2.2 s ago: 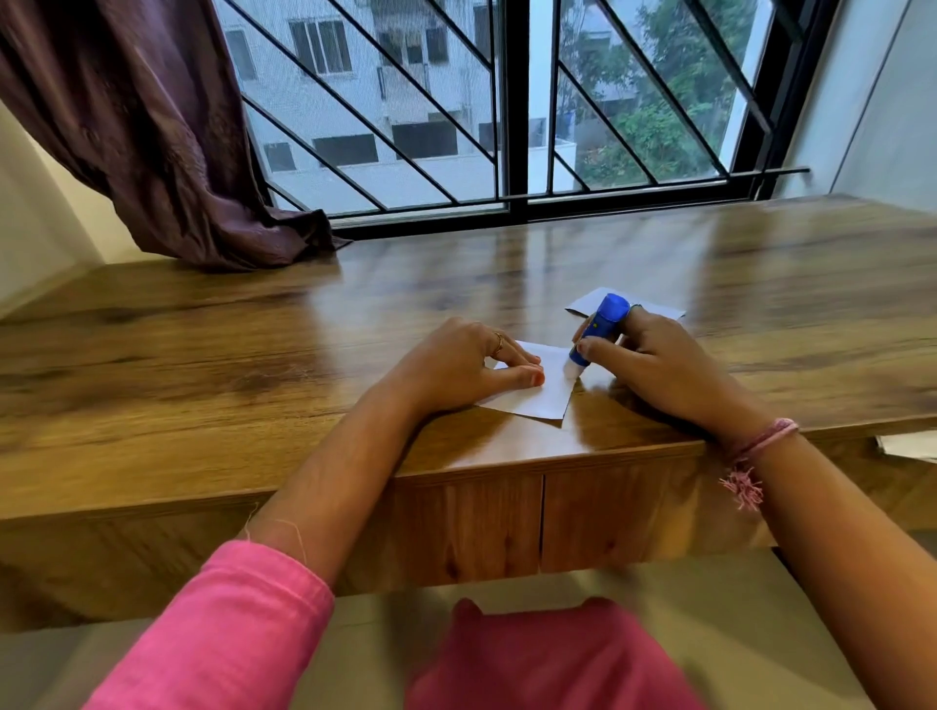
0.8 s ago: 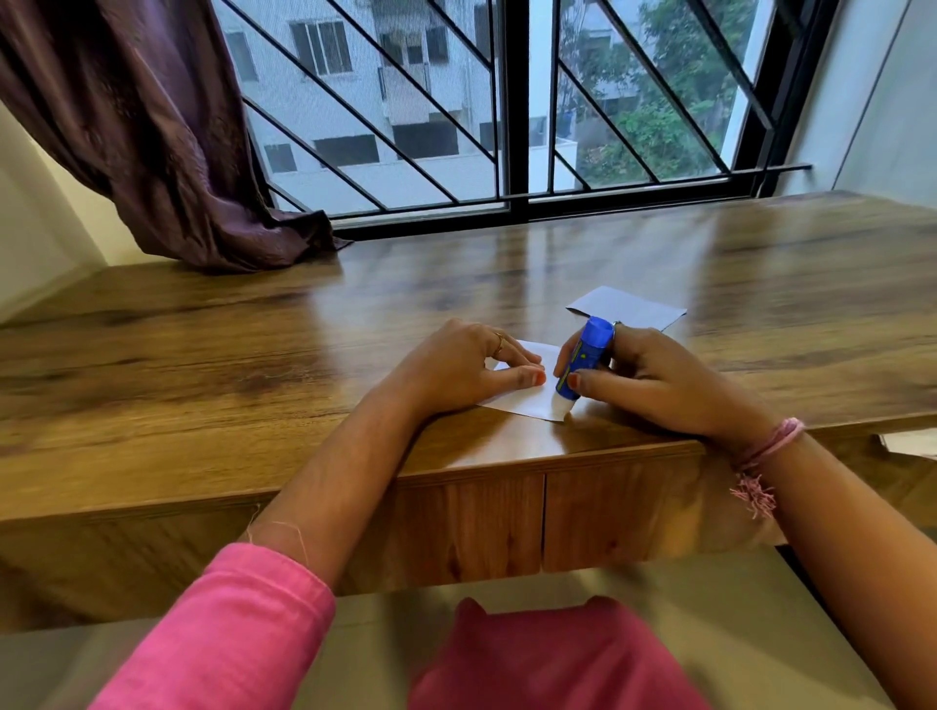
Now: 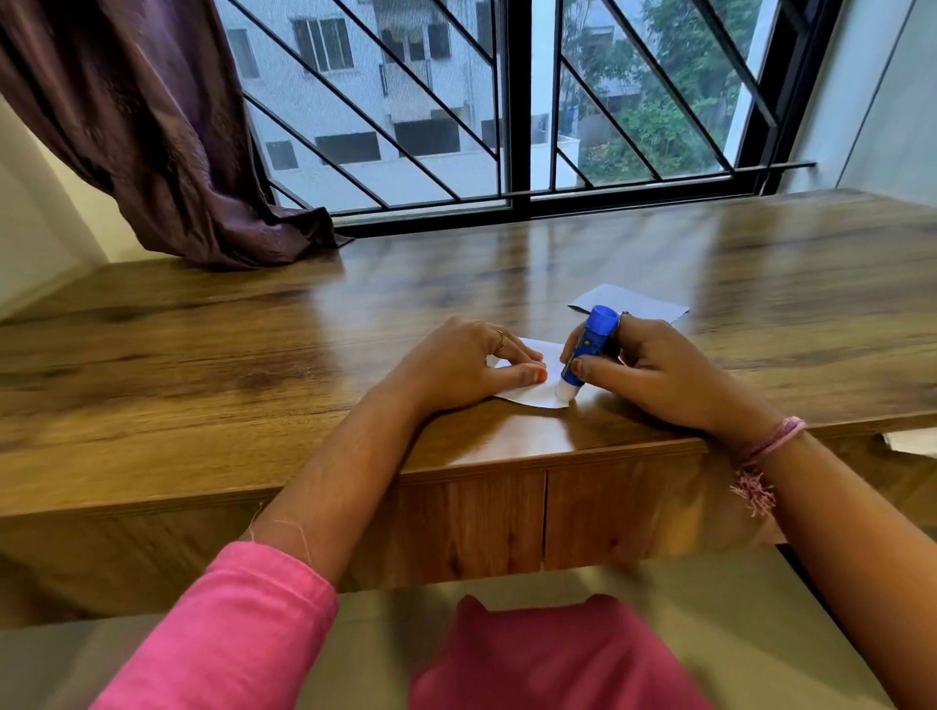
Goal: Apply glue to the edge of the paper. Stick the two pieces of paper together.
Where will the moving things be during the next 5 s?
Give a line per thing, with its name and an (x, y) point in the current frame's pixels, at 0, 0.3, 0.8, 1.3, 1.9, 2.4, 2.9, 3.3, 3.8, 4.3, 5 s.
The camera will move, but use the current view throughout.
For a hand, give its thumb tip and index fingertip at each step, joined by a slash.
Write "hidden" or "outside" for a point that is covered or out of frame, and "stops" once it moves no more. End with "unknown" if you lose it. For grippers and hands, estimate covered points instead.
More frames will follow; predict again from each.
blue glue stick: (587, 351) (604, 331) (582, 362) (609, 315) (605, 318) (560, 300) (478, 280) (461, 306) stops
white paper piece: (631, 305) (631, 305) (631, 305) (631, 305) (631, 305) (631, 305) (631, 305) (631, 305) (627, 303) (624, 301) (650, 327)
left hand: (544, 371)/(544, 367) (542, 372)/(542, 369) (543, 371)/(543, 367) (540, 370)/(541, 363) (524, 362)/(528, 332) (432, 267)/(430, 257) (411, 281)/(418, 274) (416, 281)/(422, 277) (414, 279)/(413, 273) (481, 315)/(482, 308) (504, 372)/(530, 376)
right hand: (575, 363)/(560, 363) (590, 344)/(573, 339) (572, 379)/(554, 380) (594, 322)/(588, 305) (591, 322)/(605, 303) (552, 316)/(552, 282) (484, 299)/(479, 275) (474, 319)/(462, 296) (542, 285)/(533, 253) (615, 316)/(614, 292) (636, 363)/(620, 328)

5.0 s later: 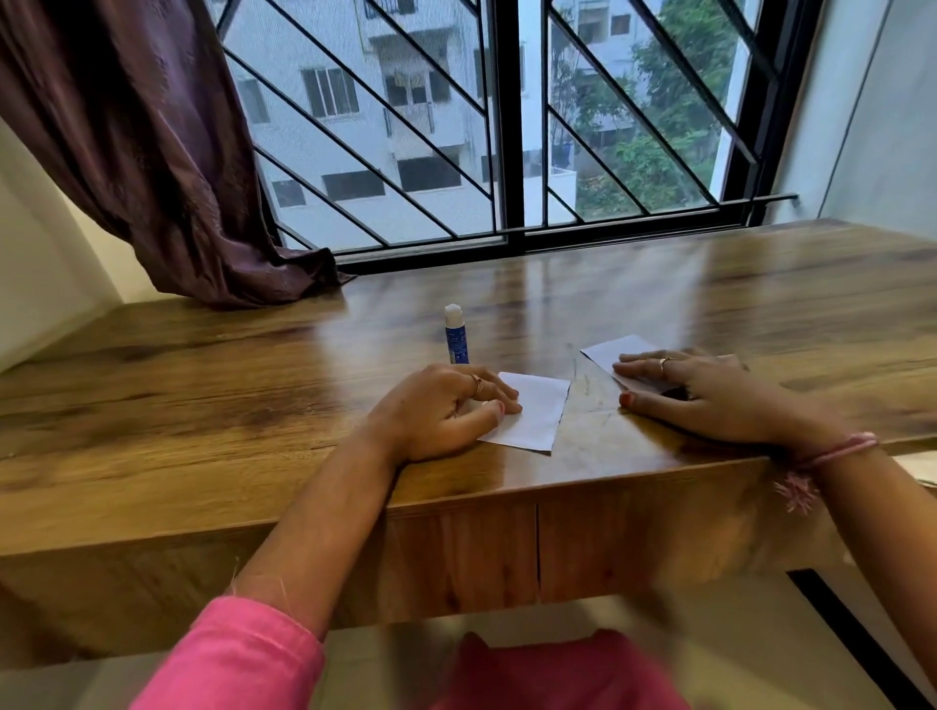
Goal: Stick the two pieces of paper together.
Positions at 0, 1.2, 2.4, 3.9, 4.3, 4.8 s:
white paper piece: (526, 411) (542, 409) (573, 407) (545, 415) stops
white paper piece: (630, 362) (649, 375) (646, 373) (517, 365) (513, 371) (514, 374)
left hand: (495, 405)/(521, 408) (506, 401)/(527, 404) (552, 407)/(565, 409) (480, 413)/(496, 389) stops
right hand: (622, 395)/(607, 360) (622, 359)/(702, 361) (626, 373)/(643, 333) (553, 367)/(543, 360) (549, 375)/(541, 365) (544, 379)/(540, 368)

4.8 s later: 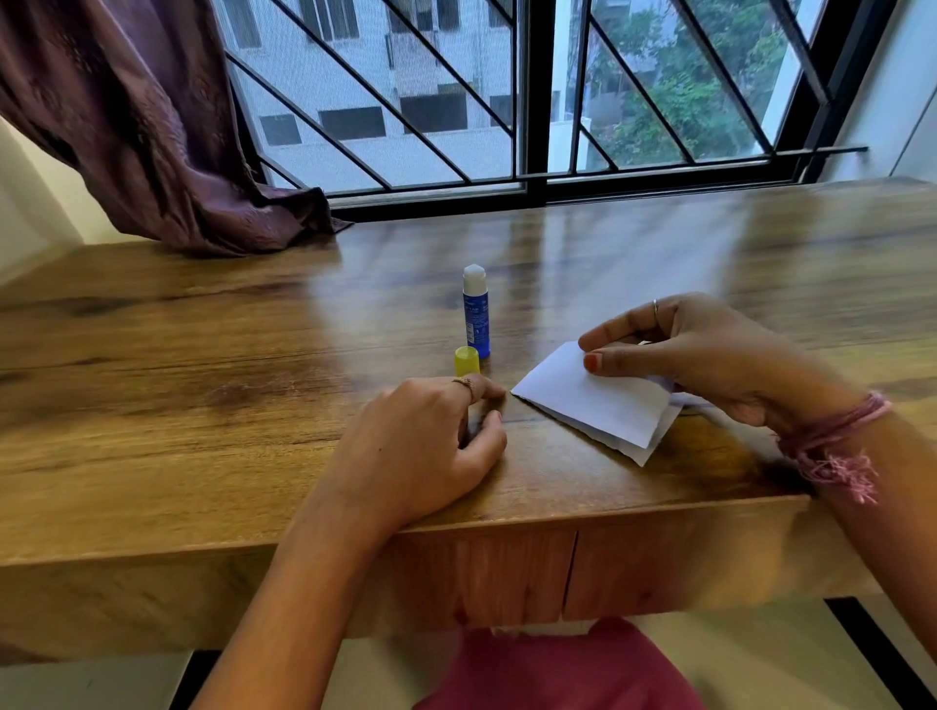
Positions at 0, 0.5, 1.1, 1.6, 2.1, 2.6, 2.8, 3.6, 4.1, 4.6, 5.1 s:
left hand: (506, 408)/(518, 379) (504, 410)/(517, 379) (503, 415)/(535, 382) (501, 414)/(533, 385) (504, 411)/(536, 383) (502, 413)/(536, 385) (505, 413)/(536, 385) (504, 410)/(534, 386) (586, 407)/(527, 399) (608, 413)/(520, 390) (613, 414)/(524, 392)
right hand: (587, 367)/(580, 351) (590, 369)/(582, 355) (588, 369)/(581, 354) (586, 375)/(580, 352) (595, 389)/(578, 347) (603, 391)/(590, 355) (605, 389)/(594, 358) (602, 392)/(600, 363) (606, 400)/(599, 365) stops

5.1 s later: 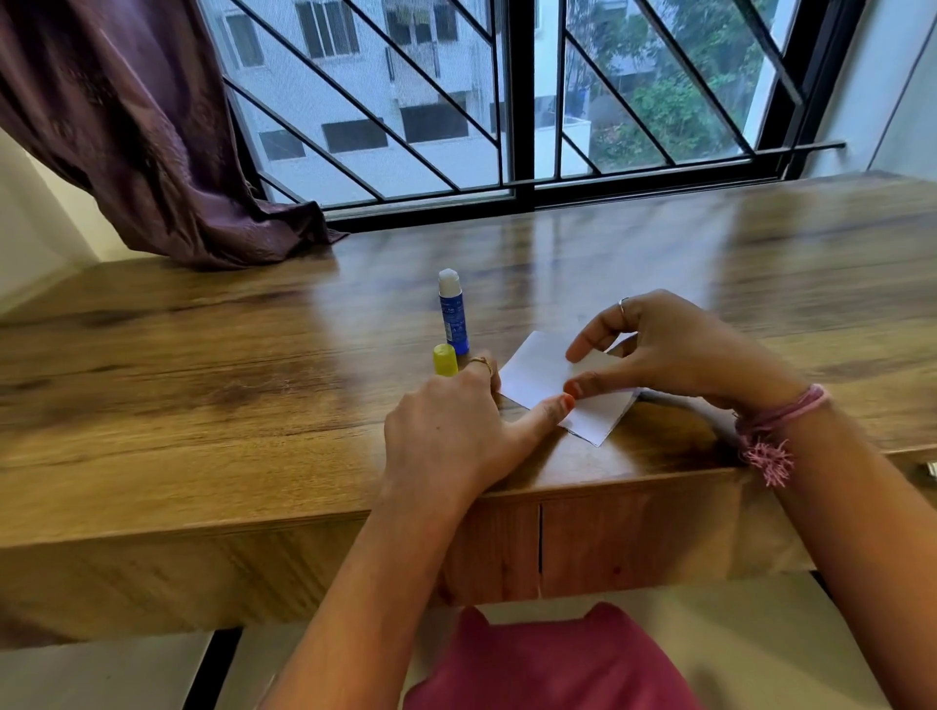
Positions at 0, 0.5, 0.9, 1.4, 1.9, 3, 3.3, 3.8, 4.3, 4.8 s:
white paper piece: (570, 384) (569, 383) (570, 388) (570, 390) (570, 390) (568, 395) (556, 401) (552, 397) stops
left hand: (571, 399)/(497, 384) (592, 428)/(501, 378) (594, 429)/(499, 388) (596, 427)/(498, 390) (596, 428)/(498, 387) (555, 399)/(502, 360) (533, 394)/(516, 354) (543, 426)/(558, 407) (588, 495)/(589, 434) (585, 485)/(589, 434)
right hand: (563, 391)/(565, 359) (565, 392)/(567, 359) (606, 362)/(609, 353) (650, 372)/(640, 357) (635, 429)/(568, 405) (683, 408)/(608, 405) (687, 392)/(615, 406) (635, 423)/(565, 429) (632, 417)/(561, 432) (635, 340)/(590, 369)

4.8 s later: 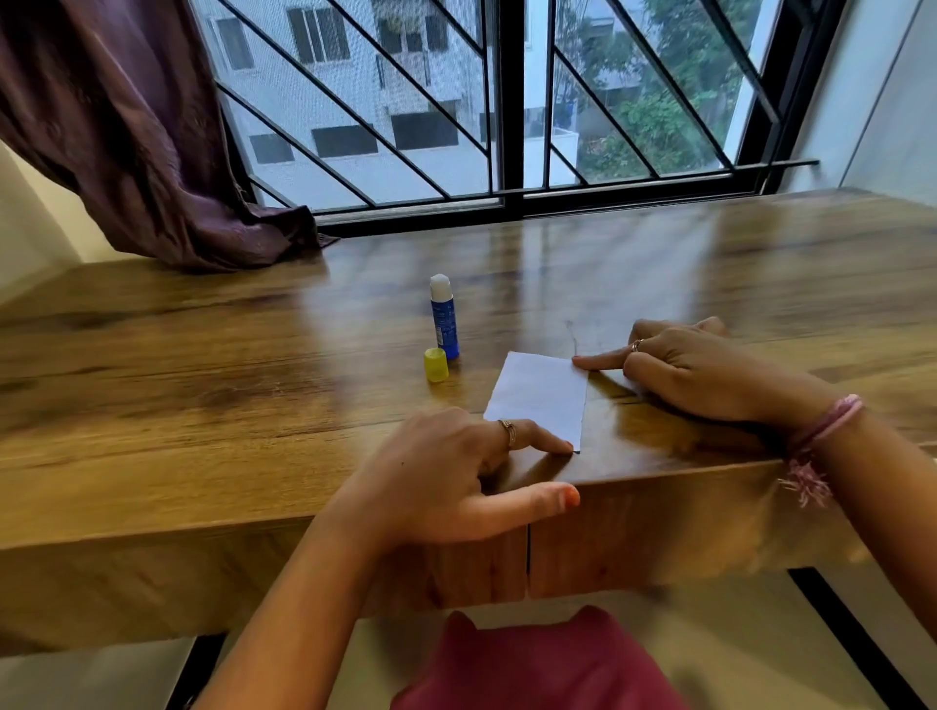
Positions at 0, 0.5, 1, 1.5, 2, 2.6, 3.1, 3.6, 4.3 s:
white paper piece: (537, 398) (530, 381) (533, 375) (547, 405) (532, 420) (537, 423) (533, 421) (567, 407) (569, 407)
left hand: (572, 484)/(576, 435) (537, 414)/(509, 423) (530, 384)/(481, 371) (496, 408)/(498, 374) (482, 393)/(511, 373) (602, 522)/(598, 460) (602, 512)/(601, 452) (534, 419)/(524, 414) (603, 500)/(607, 440)
right hand: (621, 345)/(578, 373) (644, 372)/(584, 378) (642, 364)/(592, 368) (628, 384)/(631, 371) (652, 442)/(581, 438) (653, 451)/(578, 454) (640, 393)/(584, 401) (669, 447)/(594, 455) (667, 454)/(586, 455)

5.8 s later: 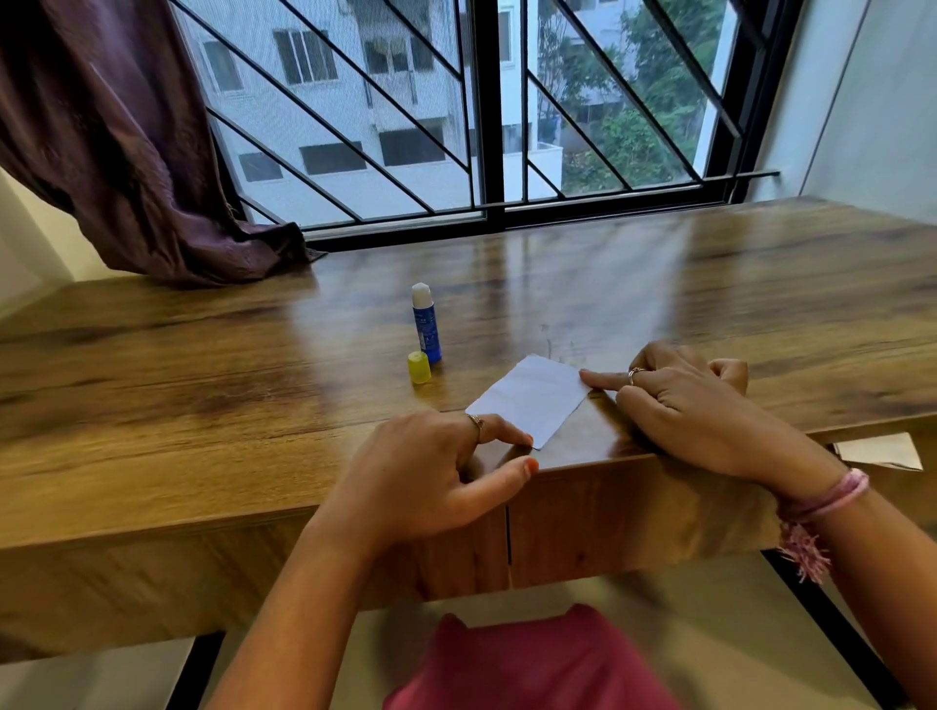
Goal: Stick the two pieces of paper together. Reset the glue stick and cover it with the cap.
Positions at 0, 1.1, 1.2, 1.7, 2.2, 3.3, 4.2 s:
white paper piece: (531, 400) (523, 389) (522, 389) (526, 396) (533, 395) (529, 349) (530, 347)
left hand: (533, 458)/(536, 438) (513, 407)/(481, 389) (513, 408)/(479, 388) (514, 407)/(481, 387) (497, 406)/(479, 391) (434, 364)/(420, 358) (448, 314)/(418, 300)
right hand: (620, 375)/(569, 365) (526, 396)/(478, 369) (528, 398)/(477, 370) (583, 360)/(543, 341) (580, 385)/(546, 360) (557, 367)/(532, 330) (561, 366)/(537, 323)

